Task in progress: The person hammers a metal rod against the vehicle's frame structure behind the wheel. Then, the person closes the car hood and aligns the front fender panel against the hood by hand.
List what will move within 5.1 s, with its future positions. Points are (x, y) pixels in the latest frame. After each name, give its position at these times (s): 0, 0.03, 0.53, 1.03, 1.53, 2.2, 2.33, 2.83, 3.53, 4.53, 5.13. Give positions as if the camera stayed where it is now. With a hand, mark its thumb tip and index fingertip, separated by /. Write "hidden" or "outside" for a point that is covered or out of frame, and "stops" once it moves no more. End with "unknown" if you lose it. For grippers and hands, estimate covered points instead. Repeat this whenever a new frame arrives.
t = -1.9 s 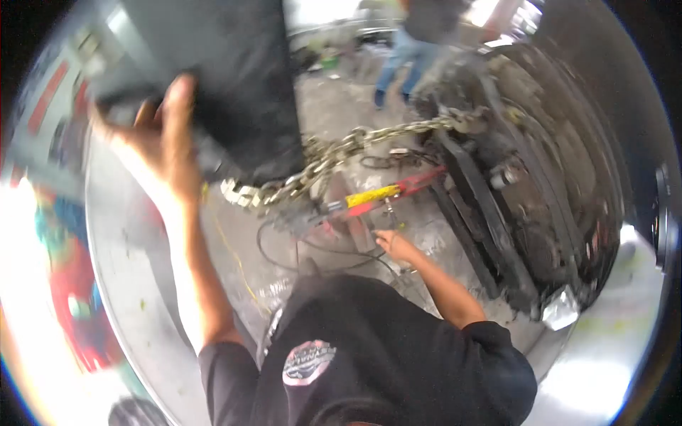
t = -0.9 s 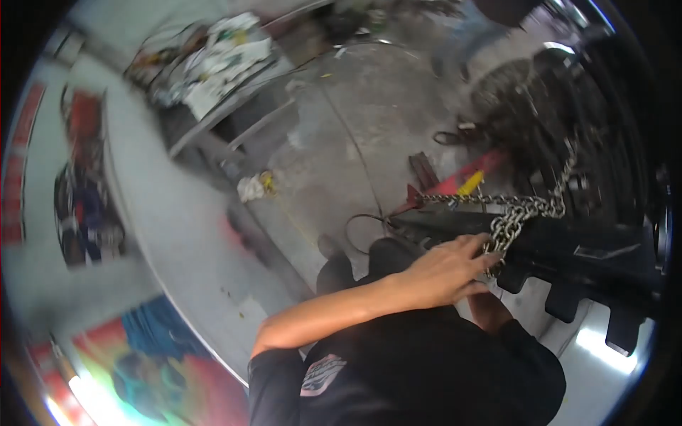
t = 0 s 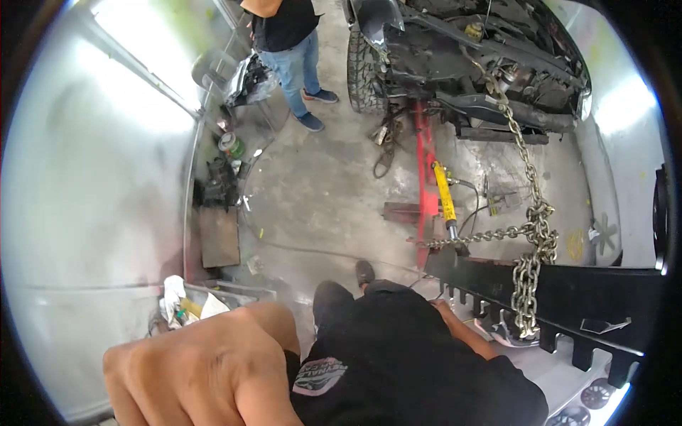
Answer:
left hand: outside outside (91, 85)/(94, 110) (261, 18)/(260, 26) (302, 127)/(306, 126) (293, 99)/(300, 107) (289, 97)/(295, 105) (326, 84)/(330, 86) (359, 76)/(365, 71) (360, 73)/(363, 70) (352, 70)/(354, 66)
right hand: (428, 305)/(426, 303) (427, 303)/(425, 300) (376, 258)/(377, 256) (354, 234)/(357, 233) (323, 161)/(329, 158) (294, 122)/(298, 122) (287, 118)/(292, 116) (306, 120)/(308, 122) (367, 137)/(374, 137) (385, 134)/(386, 138) (390, 134)/(394, 130)

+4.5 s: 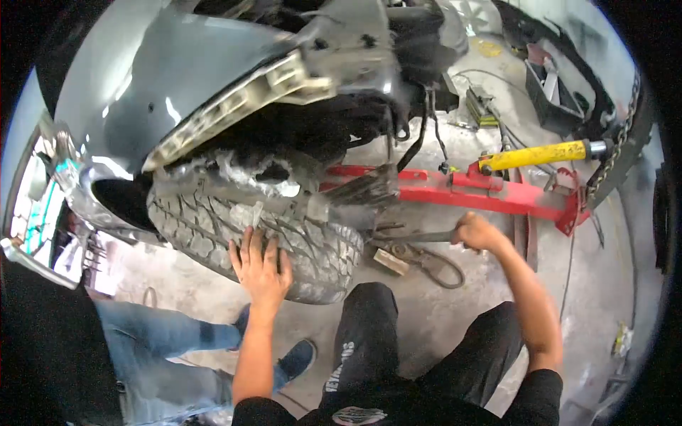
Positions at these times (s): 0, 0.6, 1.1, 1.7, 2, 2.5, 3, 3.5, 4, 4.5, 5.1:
long flat metal rod: (418, 237) (403, 229) (405, 232) (406, 235) (383, 237) (386, 233) (393, 210) hidden hidden hidden hidden
left hand: (281, 252)/(275, 239) (264, 270)/(254, 261) (246, 288)/(248, 276) (274, 292)/(271, 280) (217, 228)/(205, 208) (225, 89)/(210, 73) (199, 91)/(182, 79) (182, 108)/(166, 95) (176, 115)/(160, 101) (176, 109)/(161, 92) (168, 130)/(152, 113)
right hand: (455, 235)/(456, 236) (445, 228)/(433, 218) (433, 229)/(428, 222) (438, 231)/(435, 225) (418, 232)/(427, 240) (410, 238)/(421, 234) (420, 234)/(428, 233) (419, 228)/(430, 229) (426, 232)/(437, 230) (433, 231)/(441, 229) (422, 221)/(420, 205)

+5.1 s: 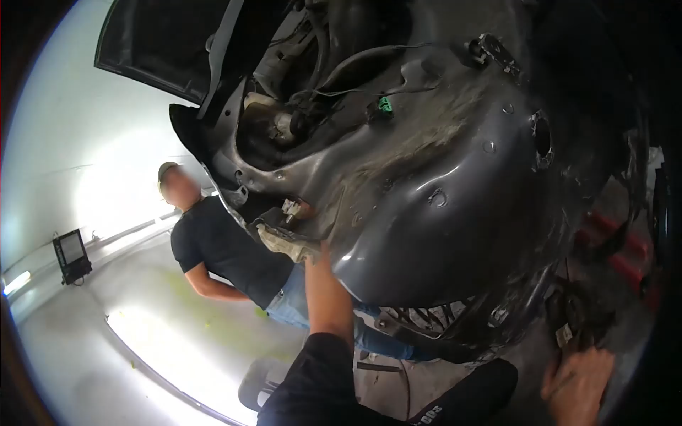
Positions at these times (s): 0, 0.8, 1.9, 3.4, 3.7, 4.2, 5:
long flat metal rod: hidden hidden (558, 403) (578, 374) (520, 416) outside (373, 265)
left hand: (325, 179)/(306, 167) (325, 181)/(305, 169) (326, 144)/(309, 129) (342, 149)/(322, 129) (356, 218)/(333, 190) (368, 321)/(365, 316) (396, 359)/(426, 333)
right hand: (553, 366)/(570, 340) (548, 379)/(563, 364) outside (568, 391)/(568, 392) outside outside (399, 336)/(409, 335)

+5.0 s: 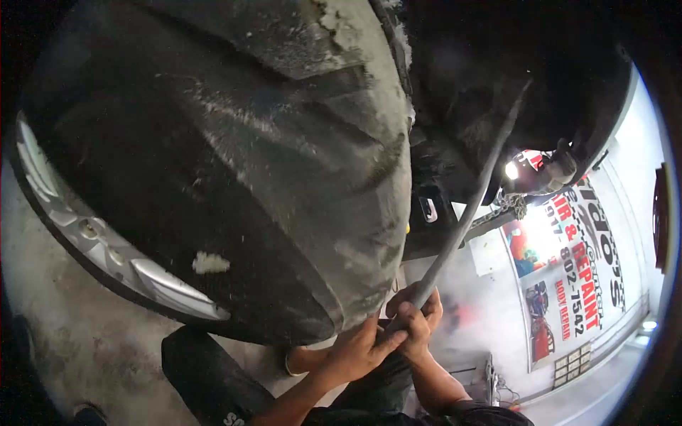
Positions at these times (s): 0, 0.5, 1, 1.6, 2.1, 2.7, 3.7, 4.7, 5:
long flat metal rod: (471, 208) (481, 231) (483, 226) (487, 208) (489, 207) (481, 180) (474, 172) (465, 176) (456, 175)
left hand: (400, 335)/(383, 289) (390, 332)/(385, 308) (397, 320)/(398, 286) (402, 283)/(411, 246) (391, 291)/(389, 265) (398, 237)/(390, 211) (406, 222)/(397, 200) (425, 205)/(407, 199) (418, 210)/(401, 205)
right hand: (405, 305)/(408, 290) (426, 282)/(429, 265) (474, 233)/(466, 220) (492, 197)/(479, 190) (476, 200)/(467, 191) (507, 169)/(474, 152) (499, 166)/(469, 160) (510, 159)/(482, 151) (494, 171)/(475, 167)

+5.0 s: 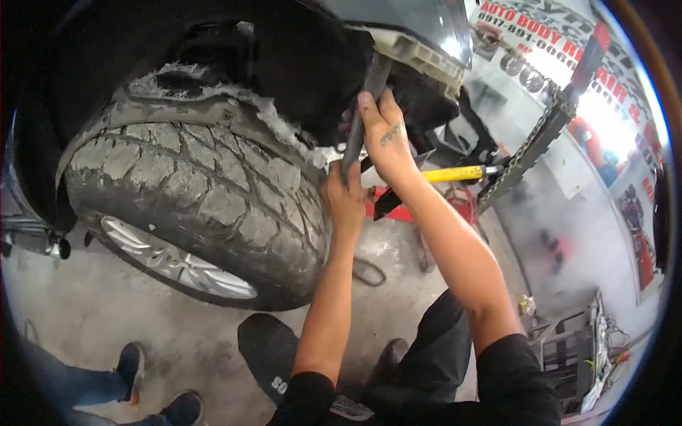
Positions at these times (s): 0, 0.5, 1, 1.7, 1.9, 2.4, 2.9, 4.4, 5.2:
long flat metal rod: (361, 115) (349, 150) (330, 131) (297, 102) (287, 93) (335, 128) (343, 109) (339, 116) (340, 131)
long-handled hammer: hidden hidden (313, 232) (292, 244) (302, 243) (417, 252) (481, 262) (424, 196) (451, 145)
left hand: (353, 162)/(350, 164) (359, 164)/(355, 177) (334, 167)/(325, 158) (271, 203)/(271, 194) (306, 184)/(301, 179) (353, 166)/(350, 170) (359, 155)/(356, 170) (355, 155)/(350, 164) (358, 150)/(355, 161)
right hand: (364, 92)/(361, 99) (382, 273)/(371, 260) (351, 278)/(343, 266) (307, 255)/(299, 248) (315, 254)/(310, 247) (441, 288)/(435, 289) (469, 297)/(470, 289) (432, 204)/(444, 187) (452, 164)/(468, 151)

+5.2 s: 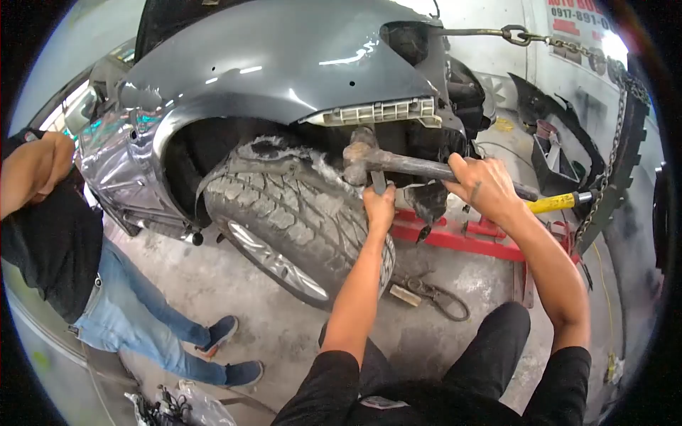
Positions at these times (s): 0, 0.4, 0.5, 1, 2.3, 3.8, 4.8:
long flat metal rod: (375, 170) (367, 159) (372, 170) (370, 157) (378, 150) (382, 99) (402, 140)
long-handled hammer: (428, 169) (399, 304) (431, 166) (420, 212) (427, 208) (470, 254) (422, 180)
left hand: (391, 184)/(392, 193) (388, 183)/(388, 194) (382, 190)/(382, 202) (390, 183)/(386, 191) (397, 186)/(392, 185) (407, 191)/(410, 192) (406, 205)/(408, 200)
right hand: (448, 187)/(461, 171) (418, 236)/(424, 223) (441, 197)/(449, 185) (435, 225)/(453, 208) (446, 223)/(455, 203) (461, 262)/(469, 287) (420, 213)/(433, 212)

